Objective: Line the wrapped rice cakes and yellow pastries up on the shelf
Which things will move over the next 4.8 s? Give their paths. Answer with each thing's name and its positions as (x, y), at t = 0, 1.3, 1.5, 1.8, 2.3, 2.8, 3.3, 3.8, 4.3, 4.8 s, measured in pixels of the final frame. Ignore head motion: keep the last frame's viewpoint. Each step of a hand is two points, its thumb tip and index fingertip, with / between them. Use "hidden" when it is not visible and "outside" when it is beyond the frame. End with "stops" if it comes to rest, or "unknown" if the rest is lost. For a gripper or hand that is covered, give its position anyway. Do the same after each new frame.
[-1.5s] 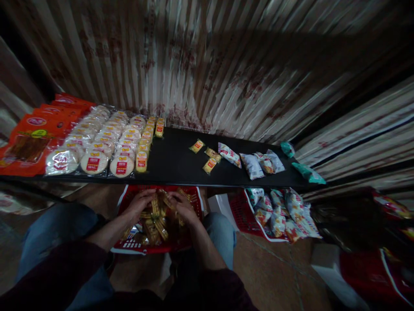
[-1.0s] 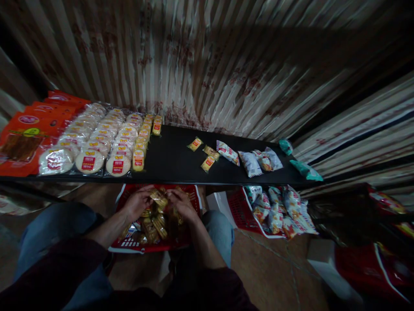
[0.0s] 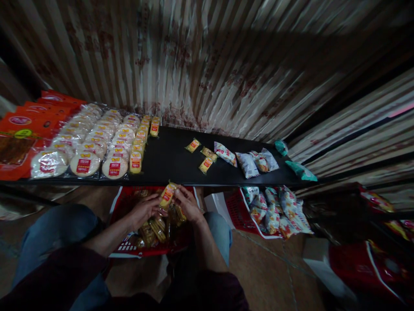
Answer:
yellow wrapped pastry: (168, 195) (174, 181) (174, 178) (175, 176) (174, 176) (170, 173) (171, 171) (172, 159) (171, 155) (174, 150)
left hand: (165, 199)/(165, 199) (174, 192)/(173, 193) (174, 189)/(173, 190) (173, 186)/(171, 187) (173, 186)/(173, 187) (167, 179)/(170, 178) (167, 176)/(169, 176) (173, 168)/(169, 168) (171, 165)/(167, 159) (168, 163)/(171, 155)
right hand: (176, 191)/(171, 188) (177, 191)/(176, 181) (176, 191)/(176, 180) (176, 188)/(177, 179) (175, 188)/(179, 178) (179, 185)/(179, 177) (178, 182)/(175, 176) (176, 171)/(174, 165) (173, 162)/(171, 159) (172, 156)/(172, 153)

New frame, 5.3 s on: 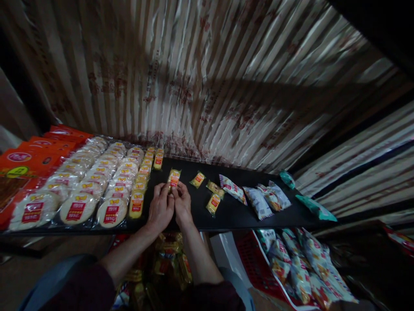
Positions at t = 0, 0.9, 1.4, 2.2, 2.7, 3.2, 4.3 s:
yellow wrapped pastry: (173, 180) (163, 169) (159, 167) (157, 168) stops
left hand: (172, 195)/(173, 184) (167, 184)/(168, 176) (163, 181)/(162, 174) (162, 181)/(161, 175) (162, 182)/(161, 173) (161, 180)/(161, 173) (163, 181)/(165, 176)
right hand: (172, 187)/(174, 183) (163, 177)/(166, 172) (160, 175)/(161, 169) (161, 176)/(161, 172) (161, 174)/(163, 169) (161, 172)/(162, 170) (166, 178)/(164, 170)

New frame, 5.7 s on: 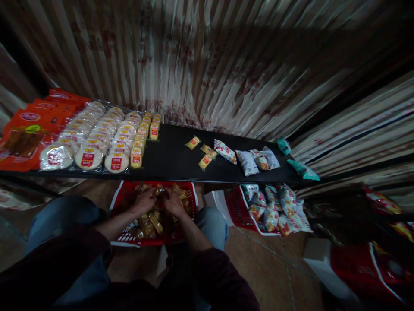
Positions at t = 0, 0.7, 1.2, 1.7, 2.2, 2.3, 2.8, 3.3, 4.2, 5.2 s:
yellow wrapped pastry: hidden (153, 189) (154, 194) (166, 191) (174, 176) (172, 177) (167, 174) (164, 174) (167, 168) (164, 153)
left hand: (154, 198)/(156, 189) (154, 191)/(154, 185) (153, 187)/(154, 186) (163, 185)/(166, 183) (173, 178)/(173, 176) (174, 179)/(174, 177) (165, 170)/(169, 164) (162, 172)/(167, 164) (170, 165)/(168, 159) (164, 157)/(162, 147)
right hand: (165, 196)/(163, 189) (161, 192)/(158, 186) (161, 191)/(159, 191) (170, 194)/(168, 191) (179, 183)/(180, 182) (177, 184)/(180, 182) (181, 183)/(178, 176) (180, 185)/(174, 176) (169, 180)/(170, 169) (164, 159)/(167, 150)

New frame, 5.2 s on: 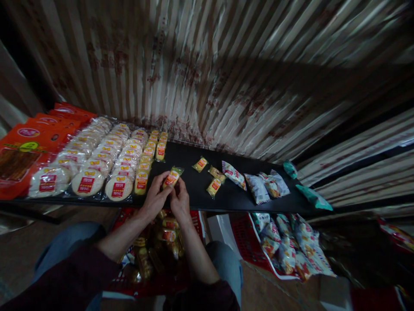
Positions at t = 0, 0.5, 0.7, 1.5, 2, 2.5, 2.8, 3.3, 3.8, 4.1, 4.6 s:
yellow wrapped pastry: (171, 179) (171, 169) (170, 166) (163, 157) (161, 156) stops
left hand: (172, 185)/(170, 173) (171, 180)/(171, 170) (170, 175)/(168, 165) (171, 171)/(169, 161) (169, 168)/(166, 160) (167, 169)/(166, 161) (166, 169)/(165, 160) (166, 167)/(165, 160) (167, 168)/(165, 161) (169, 171)/(170, 164) (168, 171)/(170, 166)
right hand: (171, 186)/(174, 175) (170, 177)/(172, 168) (167, 175)/(169, 166) (167, 168)/(164, 159) (166, 166)/(163, 157) (165, 164)/(165, 156) (165, 163)/(164, 156) (165, 162)/(164, 156) (167, 165)/(165, 157) (168, 169)/(165, 161) (170, 172)/(165, 162)

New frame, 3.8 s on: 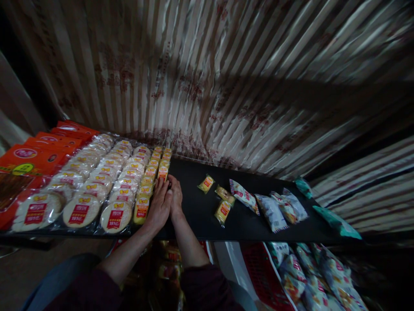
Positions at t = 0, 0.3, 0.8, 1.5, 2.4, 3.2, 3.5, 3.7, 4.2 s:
left hand: (169, 191)/(168, 181) (171, 195)/(172, 185) (170, 195)/(173, 188) (169, 193)/(172, 185) (175, 267)/(185, 263) (133, 288)/(131, 274) (131, 299)/(131, 279) (131, 301)/(130, 280) (130, 306)/(130, 282)
right hand: (170, 186)/(167, 176) (171, 191)/(167, 181) (173, 195)/(167, 182) (171, 192)/(167, 182) (183, 261)/(176, 255) (171, 273)/(174, 255) (163, 292)/(168, 269) (167, 294)/(171, 271) (167, 298)/(172, 279)

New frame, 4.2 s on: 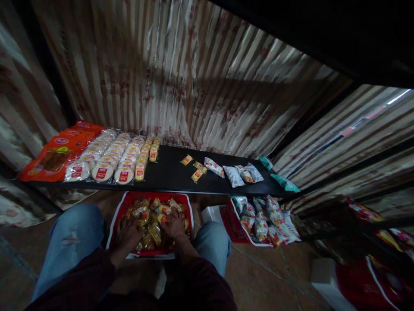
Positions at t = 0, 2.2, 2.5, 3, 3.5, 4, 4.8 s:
right hand: (162, 225)/(165, 219) (186, 218)/(180, 217) (187, 218)/(181, 215) (185, 218)/(181, 217) (184, 220)/(183, 220) (184, 214)/(184, 215) (176, 225)/(177, 213)

